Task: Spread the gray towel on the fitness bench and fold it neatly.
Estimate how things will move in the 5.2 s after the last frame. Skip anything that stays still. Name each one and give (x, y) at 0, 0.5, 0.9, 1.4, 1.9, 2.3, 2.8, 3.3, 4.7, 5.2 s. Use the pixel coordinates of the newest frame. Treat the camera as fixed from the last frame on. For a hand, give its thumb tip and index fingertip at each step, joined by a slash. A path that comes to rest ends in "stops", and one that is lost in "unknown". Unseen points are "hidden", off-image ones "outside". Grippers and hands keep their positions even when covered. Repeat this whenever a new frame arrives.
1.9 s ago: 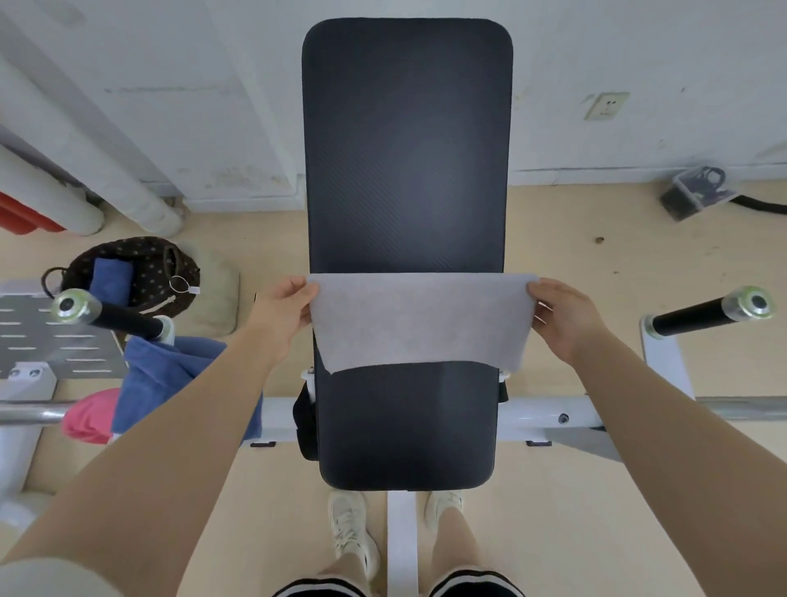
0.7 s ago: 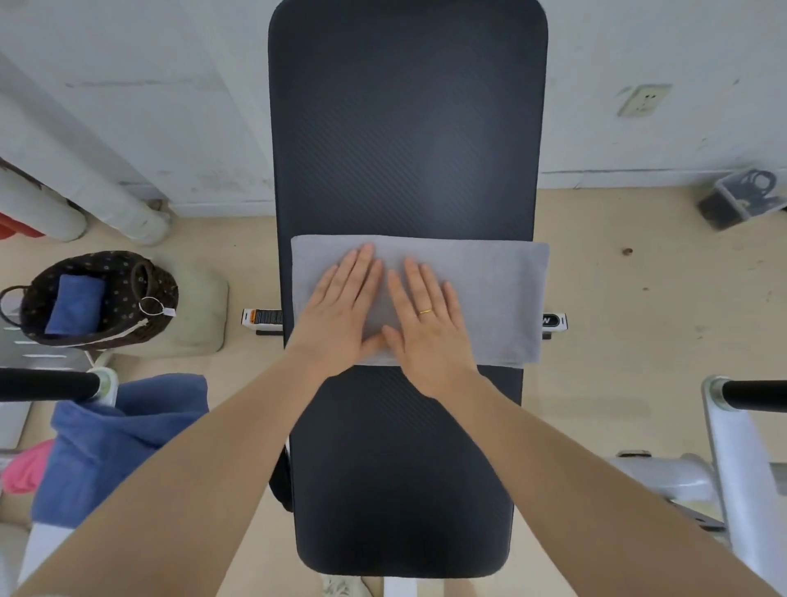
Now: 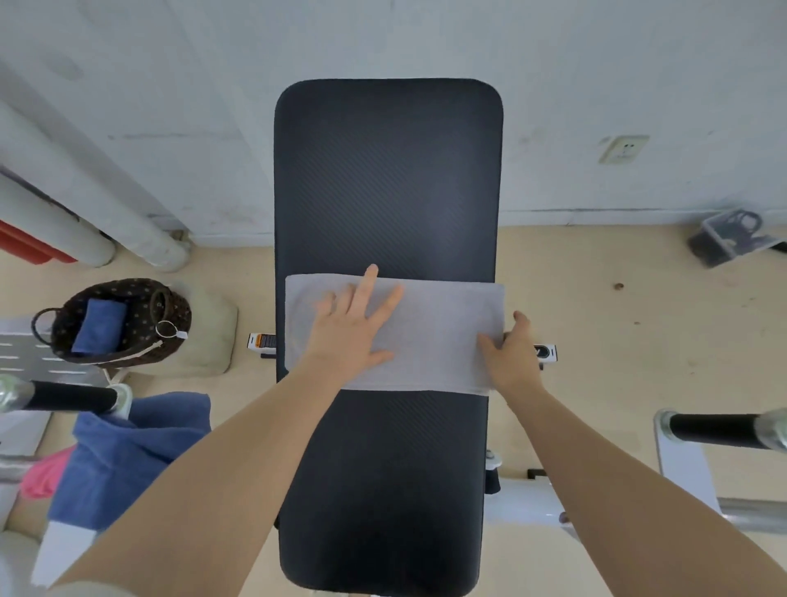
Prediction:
gray towel: (396, 334) (420, 337) (380, 355) (358, 366) (358, 360) (357, 360) (360, 361) (323, 370) (315, 418) outside
left hand: (395, 343)/(399, 276) (425, 363)/(427, 288) (377, 374)/(377, 313) (301, 343)/(322, 339) (309, 325)/(308, 324) (314, 351)/(303, 329) (355, 400)/(350, 327) (323, 355)/(341, 336) (268, 423)/(299, 343) outside
right hand: (483, 335)/(510, 311) (501, 311)/(505, 305) (400, 344)/(407, 294) (316, 370)/(327, 323) (388, 369)/(371, 324) (372, 385)/(375, 314) (391, 363)/(412, 329) (318, 387)/(339, 328) (336, 432)/(340, 413) outside

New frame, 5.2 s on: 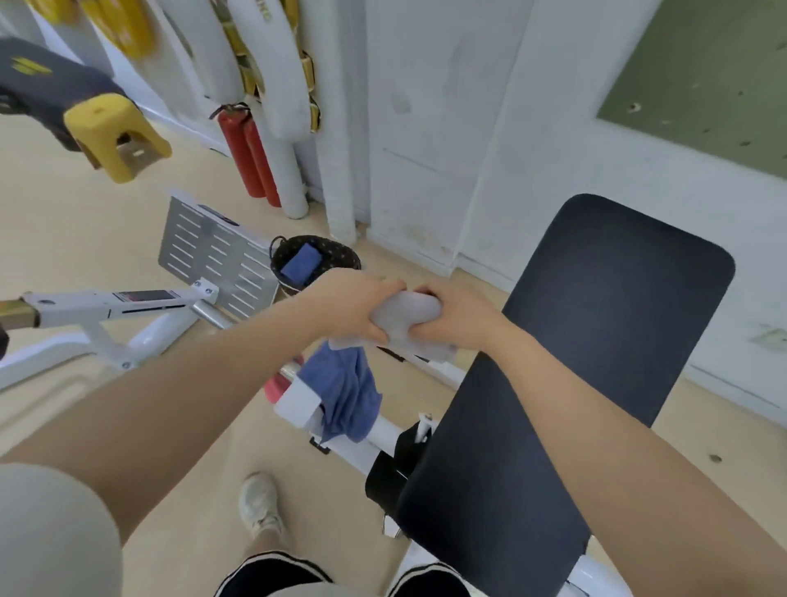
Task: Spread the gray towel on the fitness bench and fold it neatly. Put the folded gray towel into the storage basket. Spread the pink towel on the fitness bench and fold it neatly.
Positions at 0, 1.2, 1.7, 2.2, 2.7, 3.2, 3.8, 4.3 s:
gray towel: (403, 322) (300, 232) (327, 273) (323, 275) (322, 269) stops
pink towel: (278, 384) (278, 384) (278, 384) (278, 384) (278, 384) (264, 352) (229, 321) (304, 337)
left hand: (393, 332)/(403, 292) (289, 236)/(295, 222) (295, 266)/(314, 249) (296, 270)/(315, 254) (278, 267)/(286, 270) (247, 304)/(256, 304) (217, 308)/(233, 313) (295, 322)/(305, 312)
right hand: (409, 331)/(408, 312) (301, 233)/(312, 237) (327, 272)/(339, 270) (323, 273)/(339, 273) (308, 262)/(306, 263) (253, 344)/(257, 333) (240, 300)/(232, 299) (334, 310)/(331, 304)

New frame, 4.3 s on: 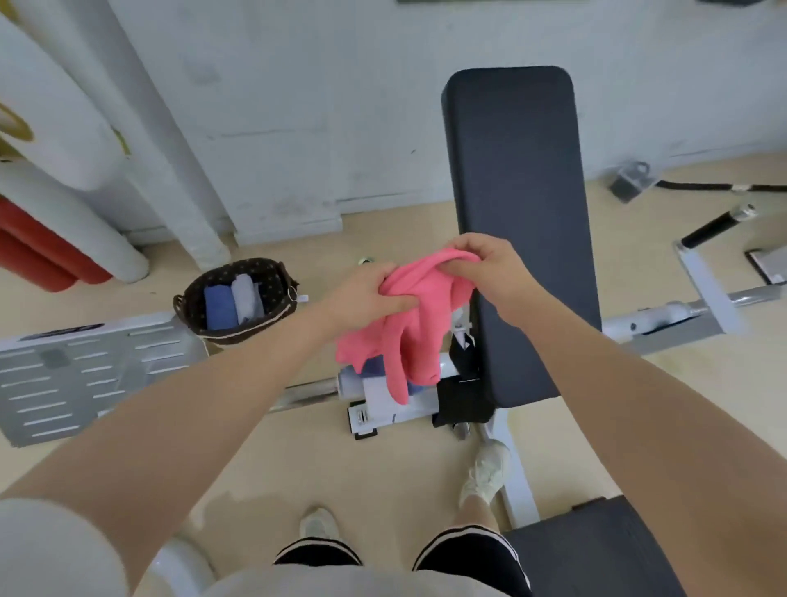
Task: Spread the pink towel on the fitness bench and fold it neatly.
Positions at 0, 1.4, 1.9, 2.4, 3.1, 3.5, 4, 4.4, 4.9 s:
pink towel: (411, 318) (540, 250) (540, 273) (549, 234) (525, 286) (514, 271) (498, 252) (493, 257) (486, 257)
right hand: (443, 268)/(441, 264) (693, 214)/(676, 215) (673, 220)/(635, 202) (662, 167)/(670, 160) (624, 171)/(614, 177) (594, 143)/(603, 133) (569, 124)/(578, 120) (555, 141)/(548, 114) (522, 190)/(535, 129)

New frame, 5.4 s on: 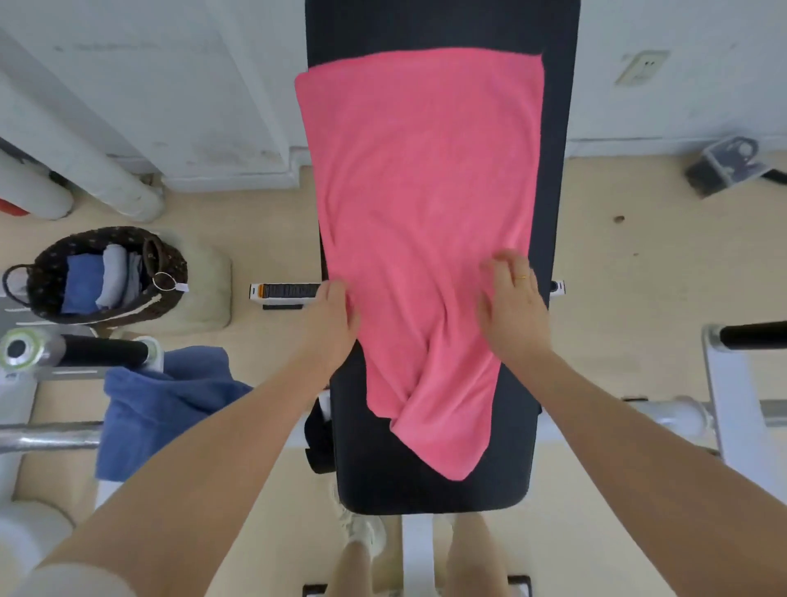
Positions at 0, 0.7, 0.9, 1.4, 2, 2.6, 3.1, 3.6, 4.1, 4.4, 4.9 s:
pink towel: (424, 246) (428, 262) (422, 264) (424, 283) (425, 284) (426, 289) (432, 300) (435, 277) (441, 228) (436, 236) (436, 239)
left hand: (357, 299)/(347, 292) (365, 395)/(362, 404) (346, 402)/(348, 414) (340, 424)/(343, 412) (421, 437)/(429, 373) (385, 356)/(384, 336) (355, 173)/(355, 133) (329, 90)/(325, 93) (344, 25)/outside (386, 92)/(347, 8) (354, 262)/(330, 222)
right hand: (490, 299)/(485, 268) (433, 404)/(423, 340) (439, 401)/(421, 340) (471, 381)/(443, 339) (486, 439)/(489, 446) (492, 345)/(501, 303) (538, 176)/(538, 159) (545, 86)/(540, 95) (555, 35)/outside (488, 62)/(499, 14) (527, 277)/(517, 245)

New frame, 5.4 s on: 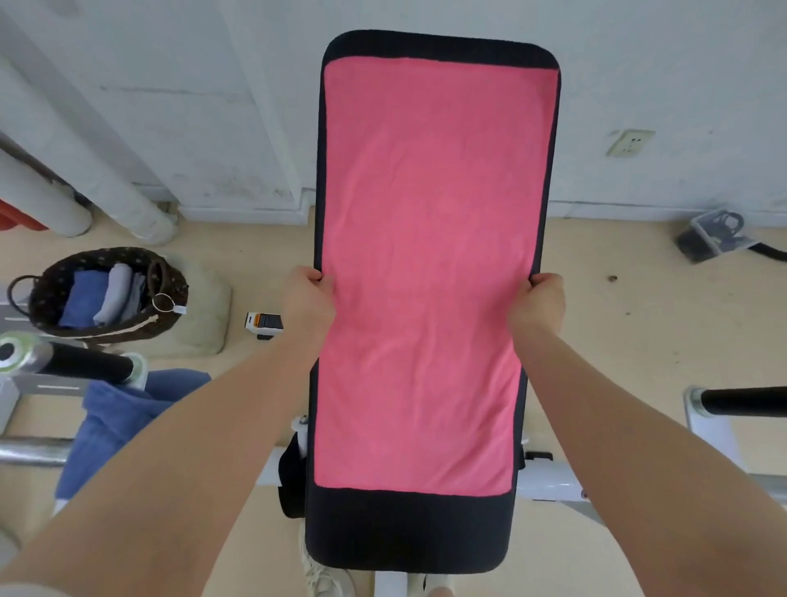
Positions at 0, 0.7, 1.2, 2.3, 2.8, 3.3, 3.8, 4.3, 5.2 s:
pink towel: (425, 281) (429, 337) (440, 348) (429, 284) (426, 265) (427, 265) (433, 271) (432, 272) (441, 274)
left hand: (326, 276)/(318, 277) (286, 262)/(279, 256) (268, 290)/(244, 312) (329, 168)/(332, 182) (330, 281)/(317, 278) (325, 316)/(323, 327) (392, 328)/(382, 279) (412, 338)/(378, 263) (453, 228)/(450, 151)
right hand: (532, 284)/(532, 283) (586, 275)/(600, 272) (714, 300)/(685, 275) (574, 193)/(563, 183) (549, 314)/(544, 310) (526, 335)/(528, 340) (443, 330)/(448, 289) (505, 307)/(538, 273) (540, 172)/(550, 172)

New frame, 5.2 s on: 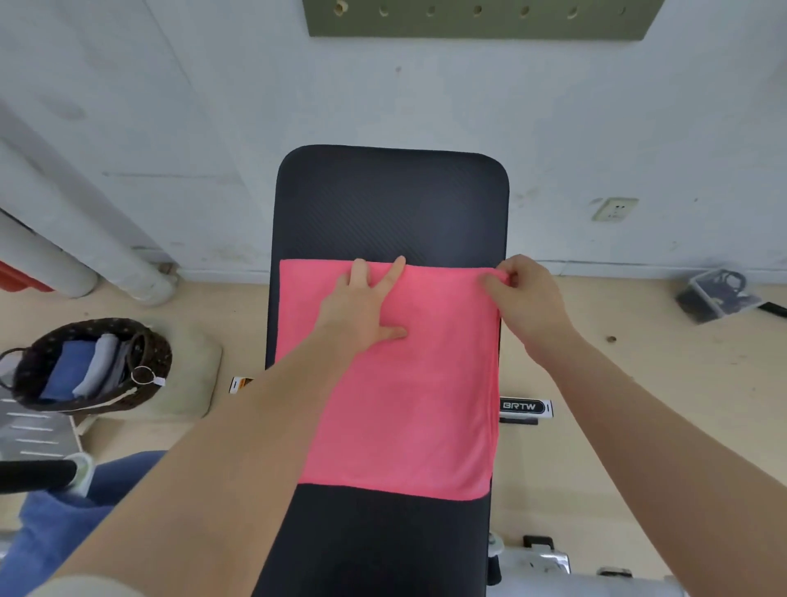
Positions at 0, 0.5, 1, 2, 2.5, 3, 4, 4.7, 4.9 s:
pink towel: (393, 375) (336, 377) (334, 376) (343, 368) (336, 370) stops
left hand: (406, 328)/(401, 253) (284, 278)/(302, 261) (278, 258)/(288, 269) (314, 450)/(333, 423) (311, 407)/(314, 414) (317, 399)/(324, 402) (334, 356)/(299, 321) (294, 270)/(297, 277) (282, 263)/(288, 270)
right hand: (485, 280)/(492, 284) (299, 267)/(304, 270) (303, 271)/(294, 268) (380, 364)/(336, 326) (362, 378)/(328, 385) (380, 363)/(339, 363) (365, 385)/(356, 351) (377, 285)/(380, 271) (385, 270)/(385, 266)

